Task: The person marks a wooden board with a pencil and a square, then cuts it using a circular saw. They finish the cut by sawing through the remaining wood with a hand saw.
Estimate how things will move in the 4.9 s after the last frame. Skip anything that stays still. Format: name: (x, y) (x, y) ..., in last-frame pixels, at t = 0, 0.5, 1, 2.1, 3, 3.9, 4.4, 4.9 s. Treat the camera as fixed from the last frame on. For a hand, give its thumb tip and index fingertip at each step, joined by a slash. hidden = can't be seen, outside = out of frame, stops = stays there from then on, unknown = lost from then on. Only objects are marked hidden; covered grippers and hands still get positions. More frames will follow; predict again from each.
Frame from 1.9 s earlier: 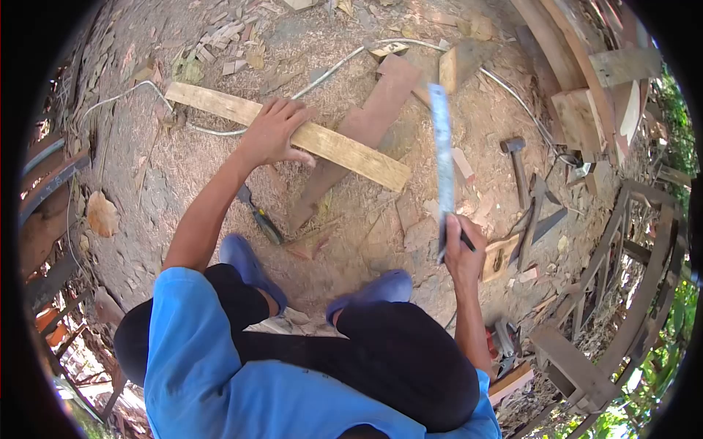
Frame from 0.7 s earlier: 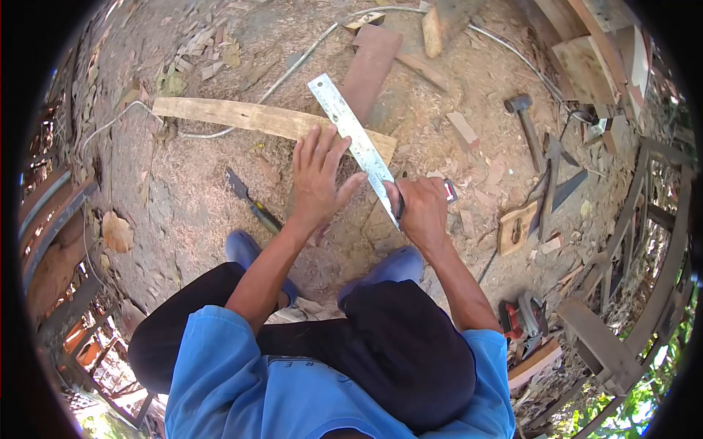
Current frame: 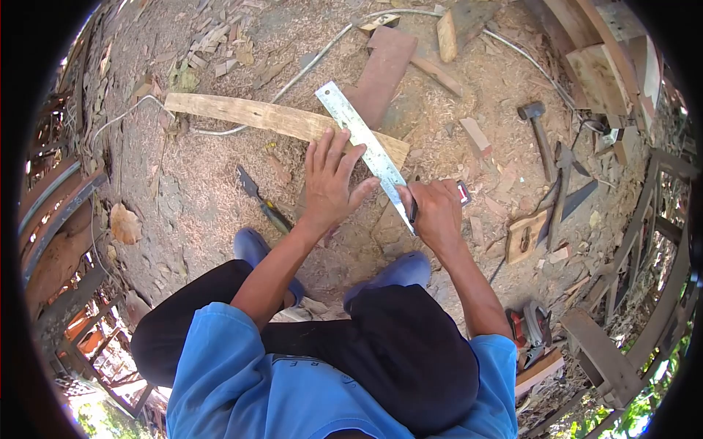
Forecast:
metal try square: (372, 155) (378, 154) (384, 152) (382, 153) (385, 153) (503, 137) stops
dark pencil: (413, 207) (413, 206) (415, 208) (428, 183) (445, 197) (648, 363) hidden hidden
left hand: (374, 181)/(361, 146) (373, 181)/(362, 147) (376, 180)/(364, 149) (372, 182)/(363, 147) (375, 183)/(362, 147) (334, 163)/(334, 103) (340, 158)/(347, 113) (334, 153)/(343, 110)
right hand: (400, 191)/(413, 199) (398, 189)/(412, 198) (399, 190)/(410, 195) (409, 176)/(408, 165) (435, 180)/(435, 175) (648, 381)/(659, 350) unknown

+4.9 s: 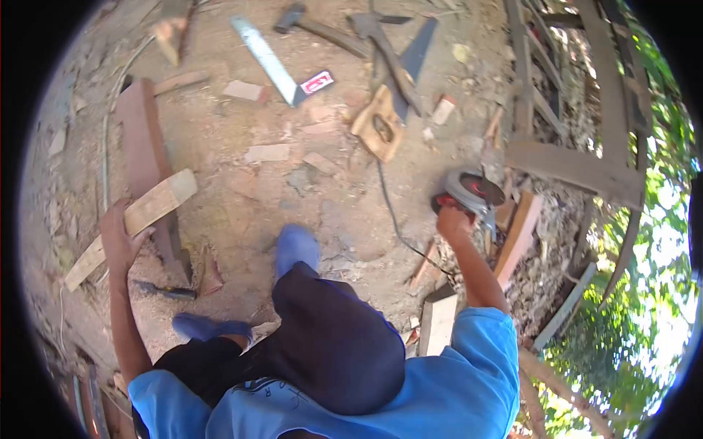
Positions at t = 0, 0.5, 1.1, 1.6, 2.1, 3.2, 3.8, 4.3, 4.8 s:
light wooden board: (124, 223) (125, 229) (108, 236) (103, 243) (114, 238) stops
red and grey circular saw: (468, 200) (468, 203) (73, 231) (78, 175) (78, 184) (90, 161) stops
left hand: (149, 228)/(127, 197) (148, 233)/(121, 204) (132, 264)/(93, 239) (85, 270)/(77, 263) (52, 192)/(52, 192) (61, 144)/(71, 138) (63, 138)/(74, 130) (66, 135)/(77, 128) (62, 131)/(75, 129)
right hand: (444, 219)/(448, 213) (441, 212)/(447, 192) (107, 274)/(84, 228) (116, 219)/(86, 195) (127, 256)/(123, 235) (135, 172)/(144, 194) (143, 180)/(156, 171) (146, 155)/(147, 186) (144, 156)/(144, 186)

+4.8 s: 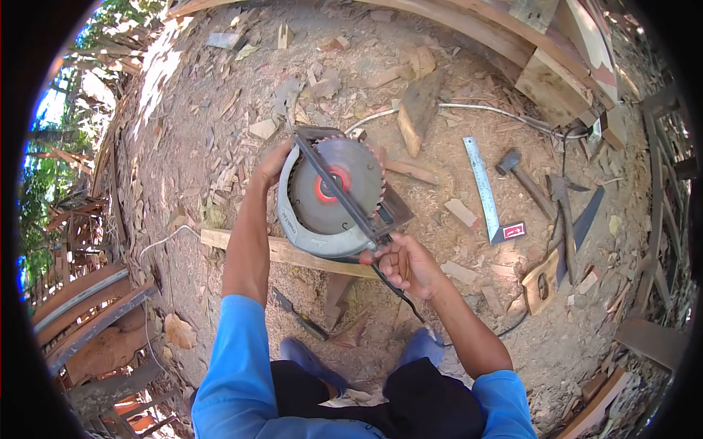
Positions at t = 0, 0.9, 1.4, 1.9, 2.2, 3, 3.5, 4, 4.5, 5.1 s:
metal try square: (485, 196) (485, 196) (485, 196) (485, 196) (485, 196) (485, 196) (485, 196) (485, 195) (496, 185) (383, 107)
red and grey circular saw: (335, 195) (335, 196) (335, 195) (336, 198) (334, 199) (333, 200) (335, 197) (334, 197) (316, 184) (305, 184)
left hand: (296, 136)/(308, 143) (294, 143)/(307, 146) (289, 129)/(306, 139) (313, 121)/(323, 139) (307, 121)/(316, 128) (306, 123)/(315, 138) (309, 125)/(308, 146) (294, 153)/(288, 151) (276, 155)/(276, 153) (272, 154)/(280, 159)
right hand: (394, 233)/(380, 254) (386, 247)/(396, 243) (395, 234)/(390, 245) (400, 211)/(398, 208) (384, 242)/(408, 205) (360, 229)/(386, 215) (409, 217)/(404, 213) (502, 233)/(507, 223) (501, 245)/(502, 228) (361, 164)/(361, 150)

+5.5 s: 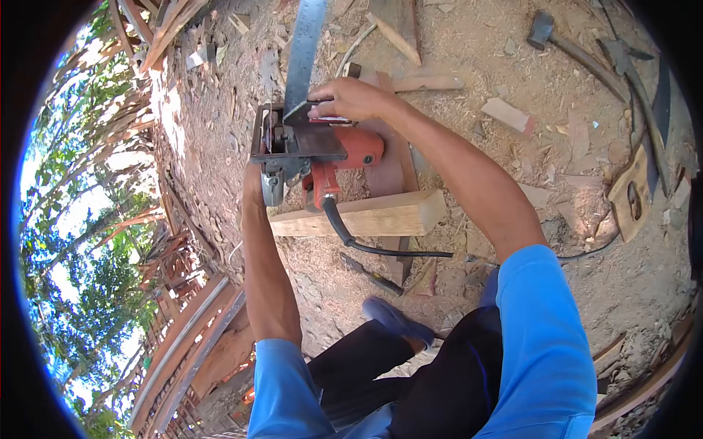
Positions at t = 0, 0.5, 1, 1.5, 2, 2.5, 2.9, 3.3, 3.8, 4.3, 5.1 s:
metal try square: (302, 60) (287, 63) (286, 63) (286, 65) (286, 65) (285, 67) (286, 67) (358, 61) (549, 83) (566, 104) (566, 104)
red and grey circular saw: (308, 151) (307, 152) (305, 151) (306, 152) (306, 151) (307, 153) (308, 153) (317, 158) (328, 158) (325, 157) (316, 170)
left hand: (259, 146)/(277, 146) (270, 154)/(279, 146) (267, 152)/(277, 149) (265, 150)/(277, 147) (265, 146)/(279, 145) (262, 147)/(277, 146) (260, 148)/(277, 147) (260, 150)/(276, 149) (257, 166)/(261, 153) stops
right hand: (309, 118)/(308, 100) (297, 116)/(296, 99) (297, 118)/(293, 99) (297, 117)/(295, 99) (297, 116)/(294, 101) (296, 116)/(294, 103) (297, 116)/(295, 102) (362, 108)/(370, 99) (548, 161)/(556, 143) (445, 194)/(465, 160) (398, 184)/(408, 183)

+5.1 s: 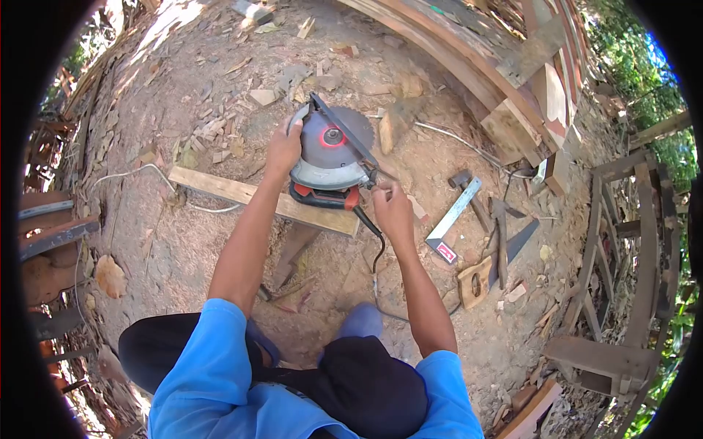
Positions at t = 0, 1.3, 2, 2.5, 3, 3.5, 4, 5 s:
left hand: (299, 119)/(292, 114) (290, 118)/(289, 119) (296, 110)/(303, 116) (299, 102)/(304, 106) (300, 107)/(308, 108) (295, 104)/(305, 115) (295, 109)/(304, 111) (304, 101)/(303, 113)

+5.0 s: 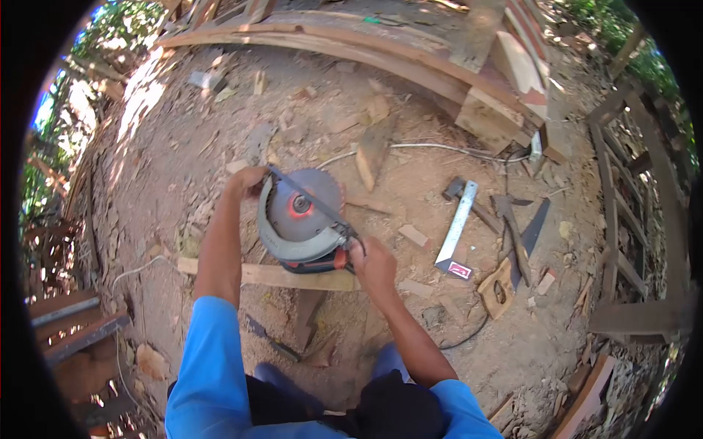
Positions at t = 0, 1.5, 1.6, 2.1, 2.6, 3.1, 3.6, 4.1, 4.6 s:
light wooden board: (267, 275) (252, 275) (257, 272) (265, 241) (260, 243) (268, 239) (275, 238) stops
red and grey circular saw: (305, 219) (374, 294) (385, 312) (381, 313) (343, 300) (327, 309) stops
left hand: (271, 169)/(274, 181) (297, 296)/(285, 256) (297, 305)/(284, 264) (296, 265)/(281, 231) (267, 230)/(266, 233) (265, 231)/(264, 233) (267, 231)/(267, 230) (269, 230)/(267, 233) (270, 234)/(264, 235)
right hand: (352, 242)/(358, 246) (394, 311)/(401, 296) (404, 330)/(410, 316) (398, 345)/(405, 319) (355, 332)/(362, 319) (335, 328)/(345, 317) (340, 329)/(348, 324) (345, 326)/(351, 315) (341, 326)/(347, 311)

